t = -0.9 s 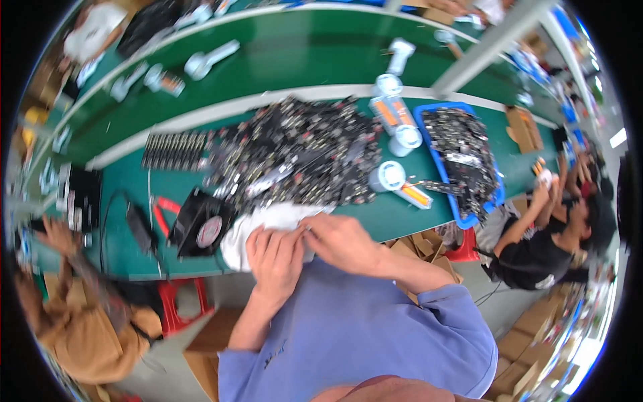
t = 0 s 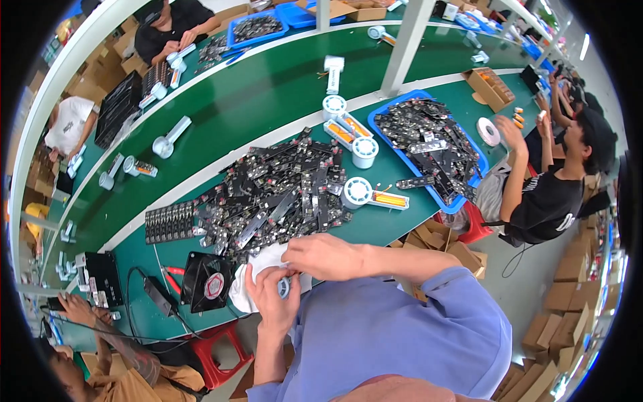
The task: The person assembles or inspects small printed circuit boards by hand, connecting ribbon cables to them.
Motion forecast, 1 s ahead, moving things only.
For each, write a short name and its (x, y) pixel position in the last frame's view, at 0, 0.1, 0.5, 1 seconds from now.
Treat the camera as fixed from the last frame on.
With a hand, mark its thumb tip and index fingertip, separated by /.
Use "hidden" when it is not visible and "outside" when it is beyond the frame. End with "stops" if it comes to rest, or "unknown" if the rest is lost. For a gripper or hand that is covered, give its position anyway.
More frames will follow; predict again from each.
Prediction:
light blue handheld fan housing with orange battery: (288, 281) (289, 283) (298, 270) (303, 274)
left hand: (289, 275)/(283, 271) (294, 278)/(290, 273) (301, 276)/(299, 269) (296, 275)/(291, 268)

